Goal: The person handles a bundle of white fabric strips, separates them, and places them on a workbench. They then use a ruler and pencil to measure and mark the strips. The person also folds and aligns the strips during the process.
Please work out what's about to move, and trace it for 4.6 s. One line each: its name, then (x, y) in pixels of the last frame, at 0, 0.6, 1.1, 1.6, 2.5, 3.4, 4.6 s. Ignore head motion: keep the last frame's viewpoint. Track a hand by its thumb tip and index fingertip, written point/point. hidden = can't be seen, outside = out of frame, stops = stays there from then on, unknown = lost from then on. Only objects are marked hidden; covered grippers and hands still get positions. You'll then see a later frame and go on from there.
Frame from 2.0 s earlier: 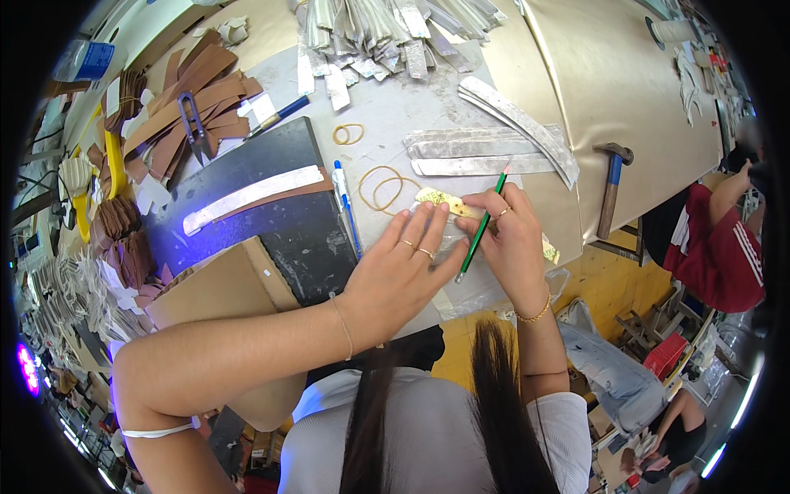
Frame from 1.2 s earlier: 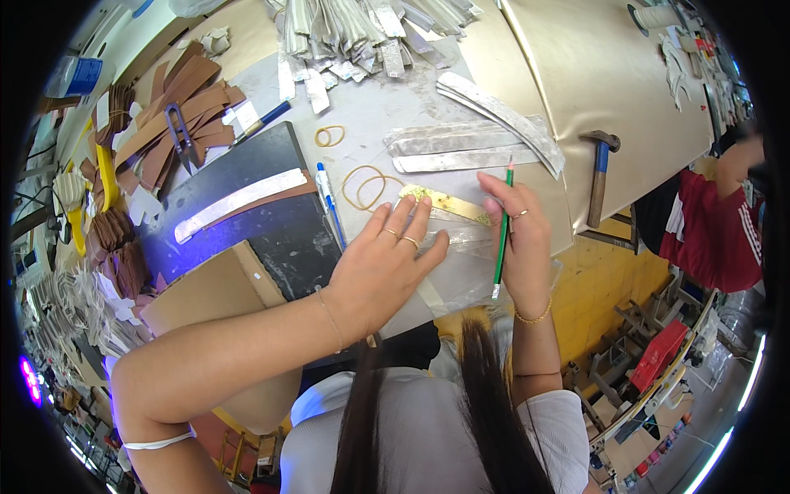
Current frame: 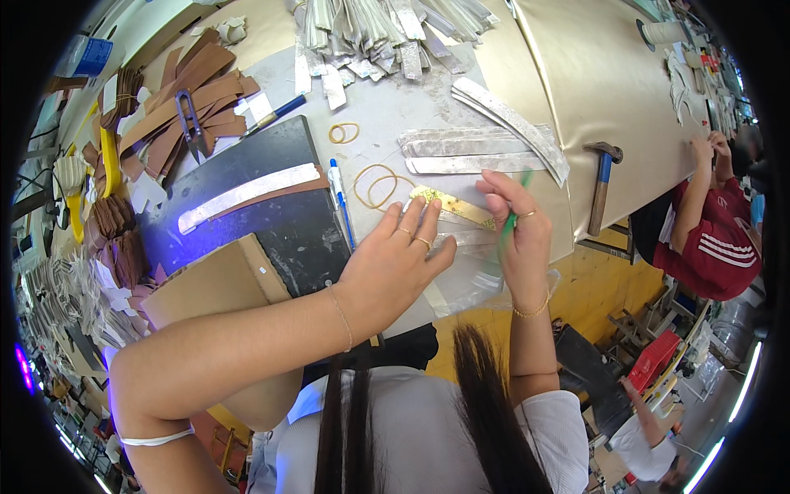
green pencil: (511, 220) (492, 227) (561, 177) (523, 136) (541, 172) (491, 226) (510, 221)
yellow patterned ruler strip: (476, 214) (475, 215) (535, 143) (496, 110) (519, 125) (473, 216) (476, 221)
white fabric strip: (473, 220) (472, 217) (519, 134) (489, 114) hidden (519, 123) (519, 123)
left hand: (417, 267)/(448, 237) (421, 279)/(445, 245) (414, 279)/(444, 248) (423, 278)/(446, 245) (448, 267)/(458, 233) (428, 282)/(461, 246) (416, 272)/(442, 248)
right hand: (482, 197)/(486, 184) (471, 221)/(479, 205) (540, 155)/(542, 145) (511, 126)/(516, 107) (541, 154)/(537, 127) (468, 227)/(468, 206) (465, 206)/(465, 208)

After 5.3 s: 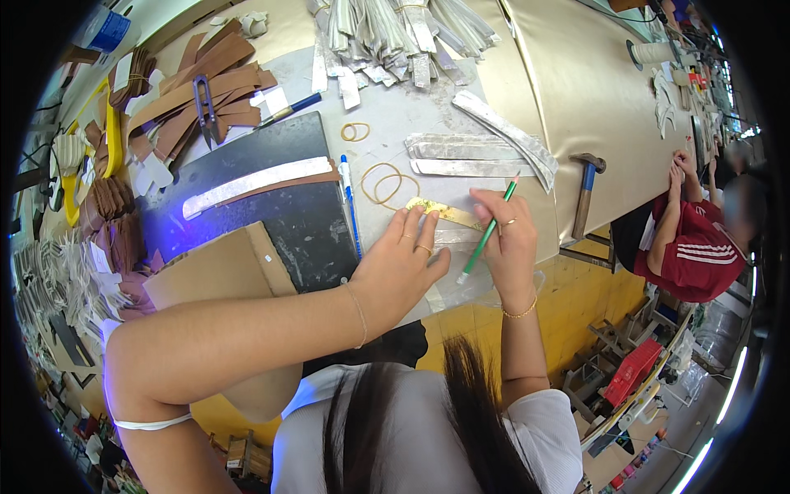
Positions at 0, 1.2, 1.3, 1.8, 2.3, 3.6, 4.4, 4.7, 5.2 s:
green pencil: (489, 230) (541, 157) (533, 146) (557, 196) (515, 245) (469, 243) (482, 240) (480, 232) (465, 248)
yellow patterned ruler strip: (469, 220) (515, 133) (511, 122) (536, 151) (488, 226) (464, 239) stops
white fabric strip: (467, 226) (508, 137) (505, 129) (511, 133) stops
large tan rubber band: (381, 183) (381, 183) (381, 183) (402, 165) (359, 134) (354, 118) stops
large tan rubber band: (396, 193) (396, 193) (396, 193) (414, 161) (352, 143) (336, 131) stops
left hand: (414, 273)/(441, 247) (409, 295)/(433, 265) (410, 293)/(436, 263) (405, 207)/(413, 188) (327, 145)/(340, 135) (407, 305)/(437, 277) (409, 300)/(429, 277) (408, 300)/(428, 276) (403, 301)/(428, 270)
right hand: (469, 211)/(475, 196) (516, 145)/(525, 142) (512, 132)/(521, 131) (542, 162)/(549, 160) (493, 234)/(498, 218) (454, 245)/(455, 227) (445, 229)/(447, 230) (443, 225)/(447, 231) (448, 241)/(451, 224)

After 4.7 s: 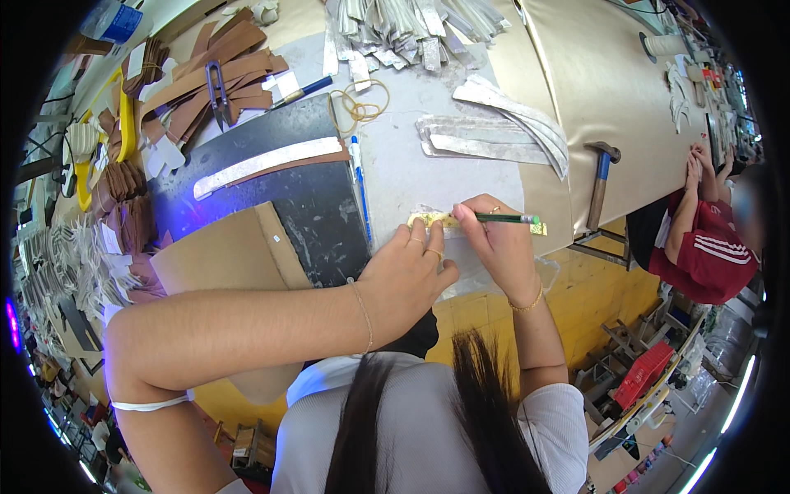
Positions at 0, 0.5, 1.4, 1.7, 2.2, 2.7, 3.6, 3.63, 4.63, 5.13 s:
green pencil: (494, 217) (478, 234) (551, 140) (532, 121) (491, 233) (472, 238) (508, 259) (504, 256) (477, 240) (520, 249)
yellow patterned ruler strip: (475, 221) (478, 224) (528, 116) (519, 110) (483, 224) (473, 231) (471, 237) (472, 237) (470, 232) (487, 237)
white fabric strip: hidden (473, 229) (522, 118) (513, 111) (524, 118) stops
white fabric strip: hidden hidden (466, 235) (466, 235) (466, 235) (466, 235) (466, 235) (466, 235) (465, 236) (481, 241)
left hand: (419, 285)/(440, 262) (414, 286)/(440, 255) (408, 298)/(433, 266) (410, 298)/(434, 265) (410, 321)/(432, 286) (406, 328)/(442, 283) (419, 307)/(449, 281) (420, 306)/(450, 281) (419, 291)/(435, 261) (418, 267)/(437, 231)
right hand: (456, 209)/(461, 215) (462, 227)/(465, 209) (531, 121)/(536, 114) (512, 116)/(524, 99) (475, 233)/(476, 209) (456, 244)/(455, 223) (466, 239)/(463, 229) (464, 238)/(461, 232) (457, 242)/(457, 223) (511, 236)/(513, 231)

